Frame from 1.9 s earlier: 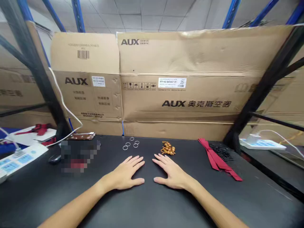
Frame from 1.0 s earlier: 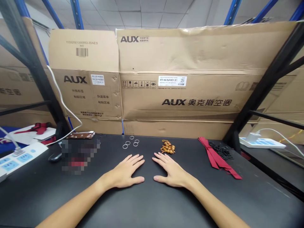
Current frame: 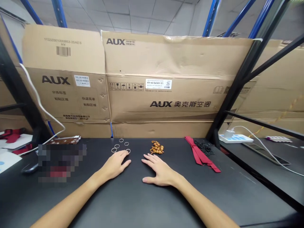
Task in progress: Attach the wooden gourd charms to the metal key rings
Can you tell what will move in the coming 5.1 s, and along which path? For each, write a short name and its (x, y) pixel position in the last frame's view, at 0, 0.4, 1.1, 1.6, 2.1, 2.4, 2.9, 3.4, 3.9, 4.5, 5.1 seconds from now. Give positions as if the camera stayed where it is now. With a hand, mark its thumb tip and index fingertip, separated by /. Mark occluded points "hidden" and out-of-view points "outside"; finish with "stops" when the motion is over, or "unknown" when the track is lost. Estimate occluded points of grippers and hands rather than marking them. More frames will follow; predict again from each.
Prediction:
metal key ring: (128, 151) (128, 156) (128, 158) (132, 159) (135, 166) (137, 170) (136, 165) stops
wooden gourd charm: hidden hidden (151, 157) (150, 164) (147, 164) (143, 168) (146, 169) (145, 167) (144, 167) (142, 168) (141, 168)
left hand: (130, 161)/(130, 154) (128, 159)/(130, 159) (128, 158)/(128, 162) (131, 160)/(131, 164) (135, 162)/(134, 170) (138, 164)/(135, 173) (138, 166)/(136, 172) stops
right hand: (144, 184)/(142, 160) (153, 156)/(153, 147) (155, 160)/(150, 157) (154, 165)/(148, 163) (148, 163)/(147, 166) (144, 164)/(144, 166) (144, 164)/(146, 165) (143, 169)/(140, 164) (142, 169)/(142, 168) (143, 169)/(141, 168) (140, 171)/(136, 169)

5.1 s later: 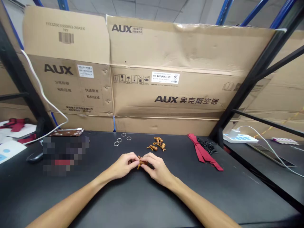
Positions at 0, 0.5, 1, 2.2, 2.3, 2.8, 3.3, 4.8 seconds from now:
right hand: (143, 165)/(139, 163) (143, 164)/(140, 162) (144, 163)/(141, 161) (146, 164)/(146, 162) (144, 166)/(145, 163) (144, 165)/(144, 163) (146, 162)/(146, 161) (144, 164)/(143, 162)

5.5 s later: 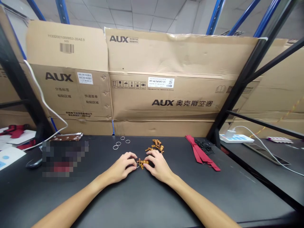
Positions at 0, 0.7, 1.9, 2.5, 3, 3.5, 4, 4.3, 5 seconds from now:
metal key ring: (137, 165) (137, 152) (143, 143) stops
metal key ring: (115, 148) (115, 148) (115, 148) (127, 150) (129, 152) stops
wooden gourd charm: (144, 163) (144, 153) (143, 146) stops
wooden gourd charm: hidden hidden (152, 149) (152, 148) (151, 151) (151, 151) (150, 152) (150, 151) (148, 154)
left hand: (135, 166)/(136, 170) (140, 166)/(141, 157) (134, 164)/(132, 153) (131, 162)/(130, 151) (132, 163)/(132, 152) (106, 163)/(102, 151) (103, 161)/(97, 151) (104, 162)/(99, 151) (123, 160)/(125, 153)
right hand: (145, 164)/(144, 162) (147, 161)/(148, 160) (145, 171)/(142, 158) (150, 157)/(149, 151) (150, 159)/(151, 156) (151, 160)/(149, 155) (151, 160)/(150, 155) (150, 160)/(149, 155) (147, 160)/(147, 158)

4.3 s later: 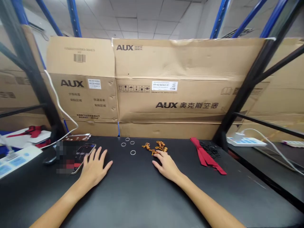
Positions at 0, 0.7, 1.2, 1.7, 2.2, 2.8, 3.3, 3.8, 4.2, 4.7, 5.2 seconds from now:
metal key ring: (133, 153) (133, 153) (135, 155) (139, 156) (142, 160) stops
wooden gourd charm: (154, 153) (152, 155) (150, 158) (146, 159) stops
left hand: (110, 161)/(106, 151) (128, 160)/(130, 154) (134, 155)/(134, 159) (139, 155)/(139, 159) (142, 159)/(141, 164) (142, 159)/(141, 164) (142, 159)/(142, 165) (141, 161)/(141, 165) stops
right hand: (155, 161)/(154, 156) (152, 161)/(152, 159) (152, 159)/(150, 157) (148, 157)/(145, 156) (147, 160)/(146, 160) (147, 160)/(145, 161) (147, 160)/(145, 160) (148, 160)/(146, 162) stops

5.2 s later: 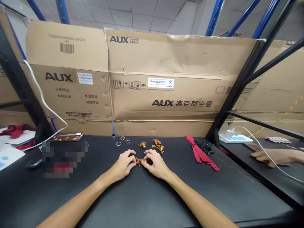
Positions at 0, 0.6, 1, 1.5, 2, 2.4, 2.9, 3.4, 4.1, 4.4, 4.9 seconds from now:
metal key ring: (136, 161) (136, 161) (136, 162) (136, 162) (136, 160) (139, 143) stops
wooden gourd charm: (142, 161) (141, 160) (142, 160) (142, 160) (143, 158) (144, 145) stops
left hand: (135, 163)/(135, 166) (136, 164)/(136, 166) (136, 165)/(136, 167) (135, 164)/(136, 168) (135, 164)/(134, 164) (138, 160)/(136, 149) (137, 165)/(137, 153) (137, 164)/(136, 153) (137, 164)/(136, 153) (137, 164)/(136, 153) (126, 151)/(119, 144)
right hand: (143, 162)/(144, 162) (143, 160)/(144, 159) (144, 160)/(144, 159) (144, 160)/(144, 159) (145, 162)/(146, 160) (143, 158)/(146, 151) (143, 166)/(145, 153) unknown

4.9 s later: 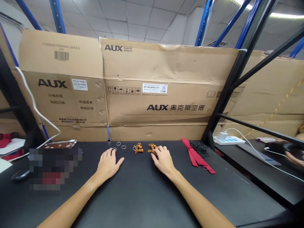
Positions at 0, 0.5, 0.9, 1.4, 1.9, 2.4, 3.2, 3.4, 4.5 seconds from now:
metal key ring: (114, 149) (116, 148) (124, 160) (129, 164) (135, 166) (135, 166) (133, 169) stops
wooden gourd charm: (153, 151) (152, 153) (147, 162) (141, 165) (139, 168) stops
left hand: (122, 157)/(115, 149) (122, 156)/(117, 149) (125, 161)/(124, 162) (129, 163)/(129, 168) (135, 164)/(134, 170) (136, 165)/(135, 171) (134, 172)/(131, 172) (133, 170)/(133, 173) (133, 170)/(133, 173)
right hand: (153, 153)/(153, 152) (153, 156)/(151, 156) (148, 160)/(147, 163) (143, 164)/(142, 167) (139, 167)/(139, 170) stops

